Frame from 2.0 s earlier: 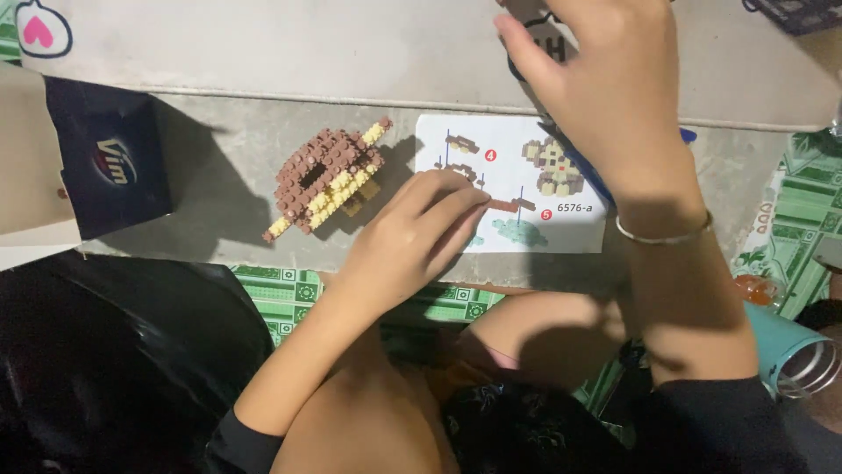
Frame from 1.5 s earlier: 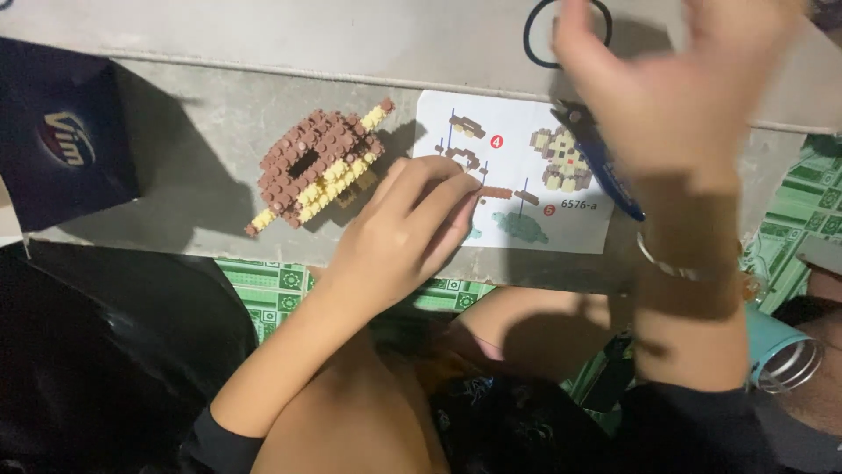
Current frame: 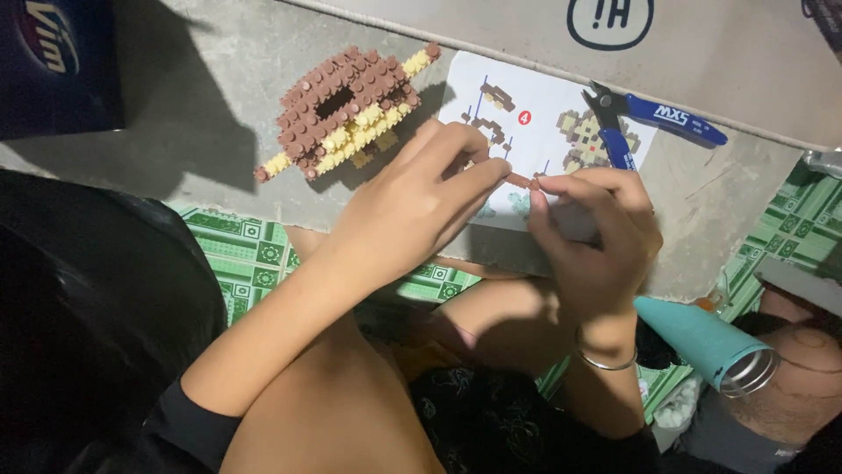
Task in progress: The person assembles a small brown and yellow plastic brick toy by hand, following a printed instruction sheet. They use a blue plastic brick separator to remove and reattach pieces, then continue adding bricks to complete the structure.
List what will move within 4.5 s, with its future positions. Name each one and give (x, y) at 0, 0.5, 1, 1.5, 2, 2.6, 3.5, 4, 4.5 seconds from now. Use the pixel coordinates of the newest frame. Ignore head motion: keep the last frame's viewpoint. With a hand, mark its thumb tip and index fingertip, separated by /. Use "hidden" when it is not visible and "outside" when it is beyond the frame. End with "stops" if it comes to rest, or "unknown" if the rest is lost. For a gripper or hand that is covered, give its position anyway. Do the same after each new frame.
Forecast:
long brown brick strip: (517, 180) (517, 181) (516, 180) (503, 198) (501, 187) stops
small brown brick: hidden hidden hidden hidden hidden outside (512, 167) stops
left hand: (484, 185)/(492, 179) (484, 183)/(490, 182) (473, 191)/(487, 184) (484, 197)/(511, 169) (499, 212)/(498, 162) (493, 216)/(501, 158) stops
right hand: (539, 184)/(542, 183) (538, 187)/(541, 185) (534, 195)/(536, 191) outside outside (709, 0)/outside (513, 177)/(517, 160) (513, 180)/(515, 162) (514, 175)/(525, 177)

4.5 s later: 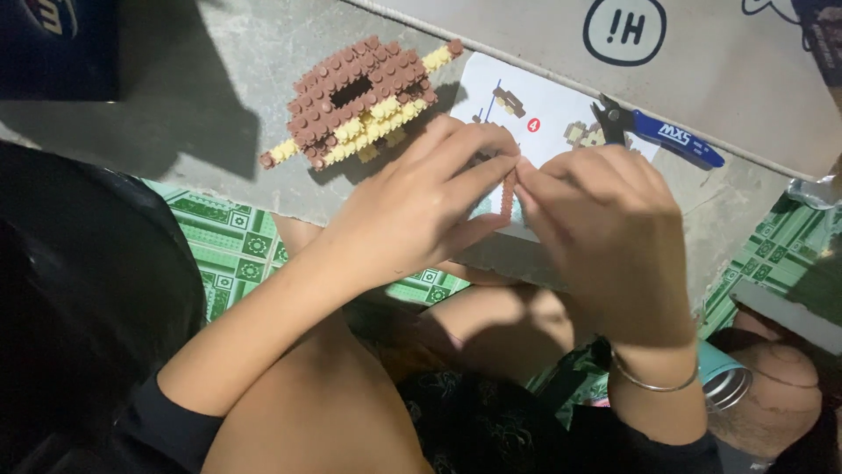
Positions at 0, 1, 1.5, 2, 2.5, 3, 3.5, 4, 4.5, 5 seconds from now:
small brown brick: hidden hidden (613, 0) (607, 25) (607, 28) (606, 33) (607, 35) (521, 195) stops
right hand: (523, 181)/(533, 184) outside (630, 1)/(617, 2) (614, 25)/(608, 6) (619, 28)/(618, 14) (615, 32)/(605, 9) (614, 40)/(611, 19) (527, 200)/(529, 185) stops

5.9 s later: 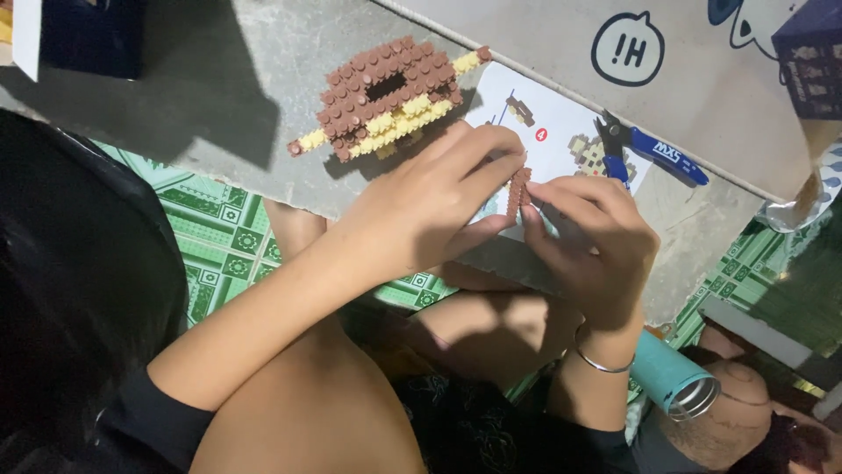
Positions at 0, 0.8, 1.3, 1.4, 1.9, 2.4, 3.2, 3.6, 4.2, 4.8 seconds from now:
long brown brick strip: (516, 195) (516, 195) (517, 194) (517, 194) (517, 194) (517, 195) (517, 194) (518, 197) (518, 194) (528, 212)
left hand: (500, 219)/(510, 176) (501, 218)/(513, 174) (502, 220)/(514, 174) (502, 220)/(513, 173) (503, 222)/(513, 174) (500, 223)/(513, 174) (504, 223)/(513, 176) (511, 224)/(515, 177) (506, 221)/(512, 174) (506, 215)/(504, 192)
right hand: (527, 205)/(532, 190) (529, 203)/(531, 190) (529, 203)/(530, 192) (528, 204)/(529, 192) (529, 203)/(535, 190) (527, 204)/(532, 188) (523, 206)/(527, 197) (545, 236)/(519, 197) (557, 232)/(543, 207) (651, 266)/(649, 250)

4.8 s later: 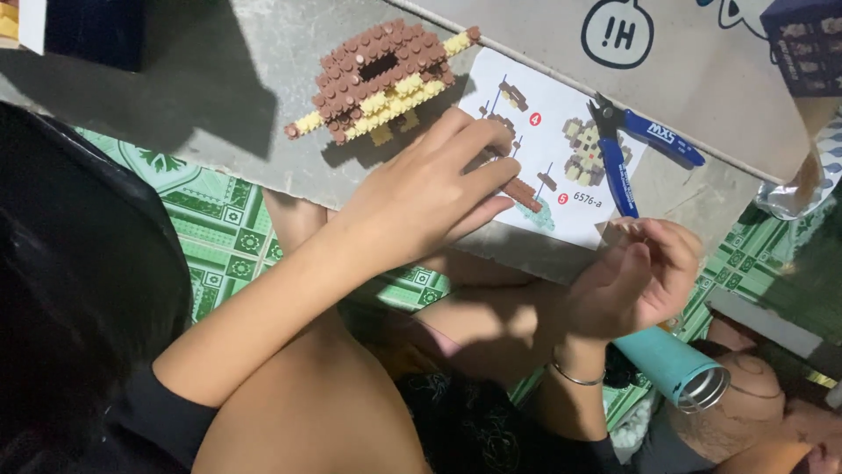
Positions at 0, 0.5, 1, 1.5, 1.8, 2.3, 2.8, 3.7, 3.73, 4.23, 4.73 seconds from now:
blue Vim cardboard box: (74, 32) (74, 32) outside (250, 144) (265, 169) (257, 184) (273, 213) (329, 228) (327, 228) (315, 230) (312, 228)
left hand: (500, 199)/(497, 176) (425, 265)/(433, 194) unknown
right hand: (646, 245)/(644, 230) (553, 209)/(558, 183) (568, 224)/(570, 203) (556, 286)/(532, 281) (491, 337)/(433, 288) (389, 316)/(380, 288) (450, 220)/(398, 216) (320, 268)/(280, 199) (320, 267)/(279, 205) (334, 255)/(297, 229) (289, 243)/(273, 179)

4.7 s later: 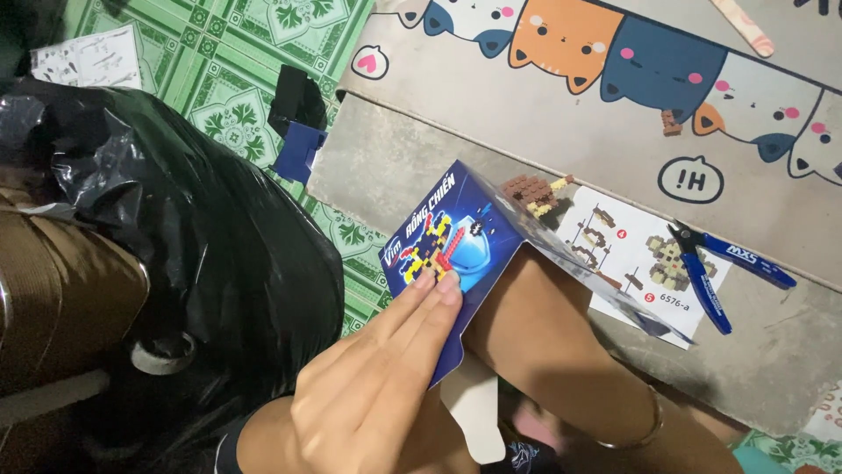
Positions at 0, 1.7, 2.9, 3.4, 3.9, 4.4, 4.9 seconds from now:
blue Vim cardboard box: (476, 261) (375, 181) stops
left hand: (428, 410)/(453, 300) (449, 358)/(460, 366) (580, 294)/(598, 270) (588, 292)/(593, 274) (588, 296)/(603, 266) (592, 295)/(597, 266) (590, 291)/(588, 269)
right hand: (446, 282)/(441, 246) (661, 295)/(683, 284) (609, 293)/(613, 291) (609, 293)/(609, 293) (605, 291)/(607, 291) (612, 311)/(605, 293) (625, 305)/(619, 287)

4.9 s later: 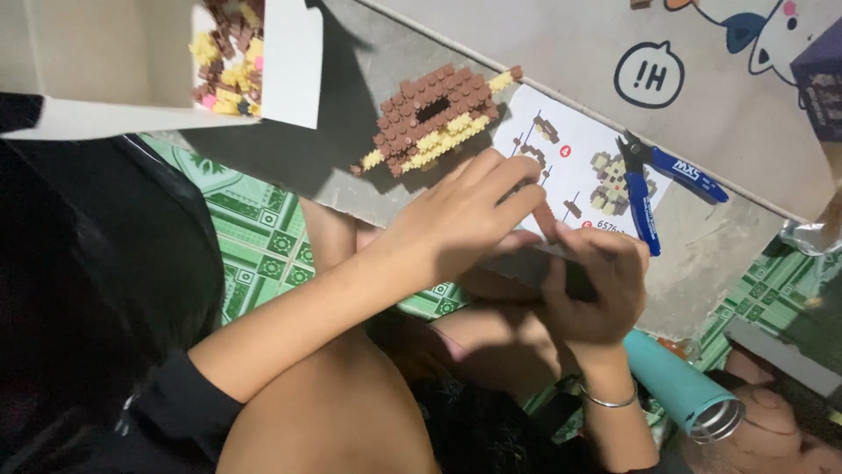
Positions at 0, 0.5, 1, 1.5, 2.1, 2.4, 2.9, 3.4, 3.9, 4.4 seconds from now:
brown and yellow brick figure: (435, 118) (435, 118) (411, 134) (409, 136) (418, 133) (414, 133) (415, 136) (417, 135) (423, 142) (413, 140)
long brown brick strip: (545, 220) (673, 222) (466, 109) (425, 115) (421, 113) (417, 113) (418, 115) (420, 114) (425, 120) (416, 122)
left hand: (525, 237)/(526, 211) (468, 203)/(446, 129) (395, 165)/(386, 102) (402, 165)/(405, 121) (409, 165)/(415, 135) (401, 166)/(409, 132) (401, 158)/(411, 132) (395, 150)/(412, 131) (400, 154)/(416, 137) (394, 172)/(367, 102)
right hand: (563, 251)/(559, 231) (666, 239)/(679, 232) (469, 122)/(476, 102) (444, 124)/(443, 111) (471, 121)/(465, 88) (456, 128)/(446, 88) (450, 134)/(446, 65) (451, 136)/(455, 54) (452, 137)/(467, 41) (451, 144)/(443, 105)

